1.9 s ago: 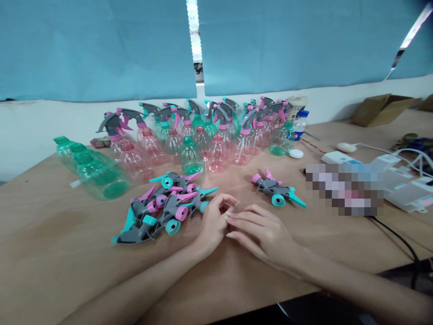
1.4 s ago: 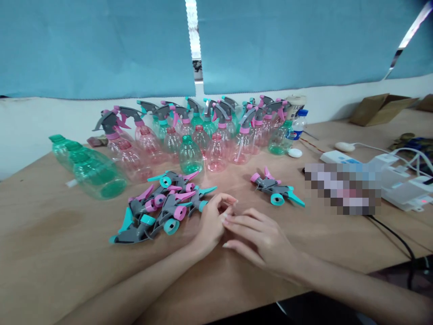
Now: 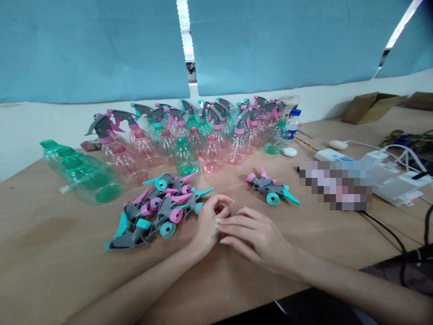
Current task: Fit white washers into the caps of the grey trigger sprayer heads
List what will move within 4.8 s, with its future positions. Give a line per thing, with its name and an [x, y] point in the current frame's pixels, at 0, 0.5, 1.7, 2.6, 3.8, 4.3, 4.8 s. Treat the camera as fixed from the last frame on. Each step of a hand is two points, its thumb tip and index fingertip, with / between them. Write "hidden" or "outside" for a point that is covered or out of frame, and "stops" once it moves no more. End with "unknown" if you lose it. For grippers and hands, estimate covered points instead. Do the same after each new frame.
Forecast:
grey sprayer head with pink cap: [260, 181] [259, 176] [229, 196] [230, 198] [232, 201] stops
small white washer: hidden hidden [231, 201] [233, 202] [238, 206] [241, 195] [243, 191]
left hand: [231, 206]/[230, 205] [229, 207]/[231, 203] [238, 207]/[234, 198] [230, 214]/[237, 197] [234, 214]/[240, 199] [242, 213]/[242, 203] [243, 214]/[243, 203]
right hand: [224, 241]/[214, 232] [250, 177]/[256, 175] [234, 208]/[233, 195] [234, 210]/[234, 202] [235, 213]/[245, 220] [242, 195]/[250, 207] [246, 195]/[239, 184]

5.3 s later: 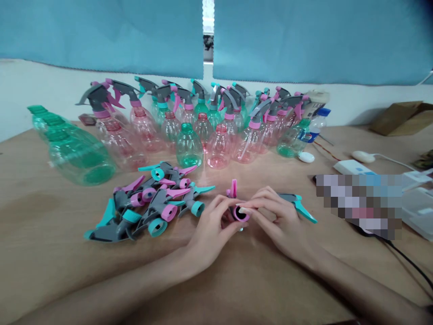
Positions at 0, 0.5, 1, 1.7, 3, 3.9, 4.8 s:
grey sprayer head with pink cap: [236, 207] [236, 207] [236, 208] [234, 206] [237, 208] [239, 206] [167, 188]
left hand: [244, 221]/[247, 209] [242, 222]/[246, 206] [242, 222]/[247, 207] [233, 220]/[245, 205] [239, 221]/[250, 205] [241, 218]/[249, 199] [172, 197]/[178, 190]

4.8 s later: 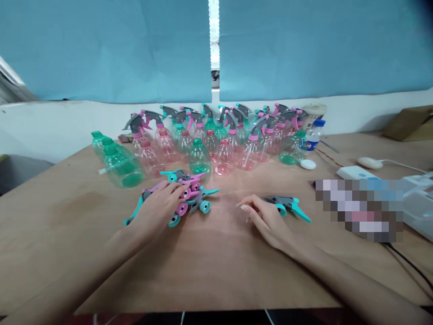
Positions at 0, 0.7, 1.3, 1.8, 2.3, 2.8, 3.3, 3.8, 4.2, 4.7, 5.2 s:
grey sprayer head with teal cap: [283, 203] [283, 203] [257, 200] [224, 218] [221, 214] [220, 214] [222, 216] [223, 216] [224, 218] [225, 220] [224, 216]
small white washer: hidden [281, 208] [254, 194] [227, 208] [222, 205] [222, 205] [224, 206] [225, 207] [226, 207] [231, 201] [236, 195]
left hand: [186, 194]/[191, 190] [288, 225]/[272, 202] [257, 203]/[258, 189] [231, 216]/[228, 201] [229, 214]/[226, 200] [229, 213]/[227, 202] [231, 214]/[229, 201] [230, 216]/[229, 202] [231, 217]/[230, 205] [232, 220]/[230, 210] [229, 215]/[229, 202]
right hand: [244, 207]/[242, 212] [308, 181]/[298, 188] [266, 202]/[261, 199] [233, 213]/[235, 212] [228, 212]/[235, 208] [227, 208]/[221, 212] [228, 205]/[222, 208] [231, 208]/[225, 206] [232, 212]/[229, 209] [231, 206]/[229, 212] [239, 191]/[239, 195]

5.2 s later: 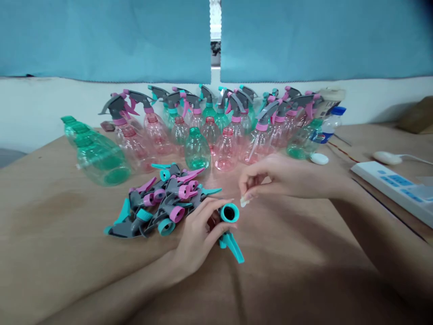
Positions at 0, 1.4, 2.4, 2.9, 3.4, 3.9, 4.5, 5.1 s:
small white washer: [244, 201] [232, 216] [229, 216] [226, 213] [226, 213] [226, 213] [227, 212] [228, 209]
left hand: [234, 224]/[234, 207] [237, 228]/[234, 207] [236, 228]/[233, 208] [234, 224]/[230, 207] [227, 219]/[228, 207] [229, 221]/[231, 206] [233, 222]/[232, 204] [230, 217]/[229, 199]
right hand: [249, 197]/[249, 201] [240, 217]/[246, 220] [240, 211]/[237, 217] [234, 211]/[242, 213] [225, 212]/[227, 210] [239, 215]/[249, 225] [237, 204]/[251, 219] [243, 204]/[247, 215]

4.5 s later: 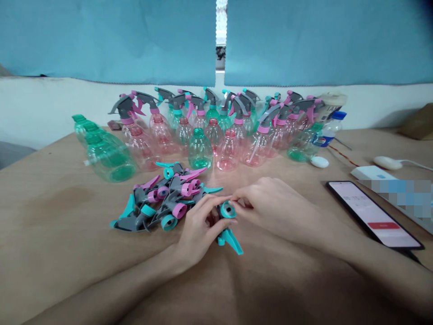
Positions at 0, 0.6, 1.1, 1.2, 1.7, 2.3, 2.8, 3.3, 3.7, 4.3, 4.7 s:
grey sprayer head with teal cap: [227, 223] [228, 220] [199, 229] [156, 210] [149, 196] stops
grey sprayer head with pink cap: [173, 203] [173, 203] [173, 203] [173, 203] [173, 203] [171, 213] [170, 204] [227, 222] [238, 226] [242, 230] [242, 219]
small white washer: [229, 209] [229, 207] [203, 213] [159, 192] hidden hidden hidden hidden hidden hidden hidden
small white washer: hidden hidden hidden hidden hidden hidden hidden hidden [243, 224] [239, 236] [245, 224]
left hand: [234, 220]/[233, 202] [231, 214]/[231, 198] [207, 225]/[207, 204] [165, 201]/[163, 186] [150, 183]/[144, 192] [126, 236]/[132, 224] [127, 261]/[142, 249] [235, 282]/[224, 219] [240, 240]/[240, 216] [248, 248]/[249, 226] [241, 235]/[245, 219]
right hand: [238, 202]/[251, 217] [244, 202]/[248, 213] [240, 217]/[234, 223] [233, 217]/[224, 220] [210, 215]/[205, 209] [177, 225]/[173, 213] [177, 210]/[166, 197] [225, 213]/[233, 216] [254, 234]/[243, 227] [247, 220]/[245, 212] [240, 211]/[239, 204]

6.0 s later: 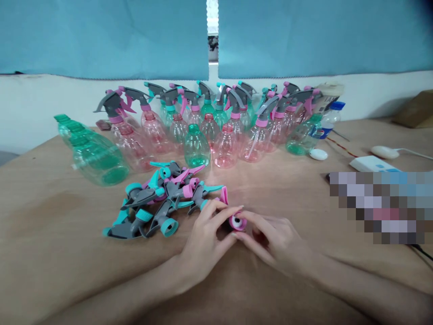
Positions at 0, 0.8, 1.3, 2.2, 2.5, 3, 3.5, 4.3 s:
grey sprayer head with pink cap: [233, 217] [239, 219] [243, 223] [240, 217] [237, 215] [239, 216] [241, 219] [242, 221]
small white washer: [237, 222] [241, 225] [245, 234] [245, 222] [255, 205] [247, 223] [244, 225] [245, 227]
left hand: [240, 231]/[245, 210] [238, 232]/[249, 215] [245, 238]/[253, 228] [241, 232]/[250, 214] [239, 228]/[245, 210] [242, 231]/[246, 214] [243, 233]/[248, 215] [245, 235]/[250, 218]
right hand: [242, 235]/[238, 218] [242, 235]/[240, 223] [246, 230]/[251, 235] [249, 222]/[257, 225] [254, 211]/[253, 197] [252, 223]/[250, 223] [251, 220]/[245, 217] [256, 231]/[248, 225]

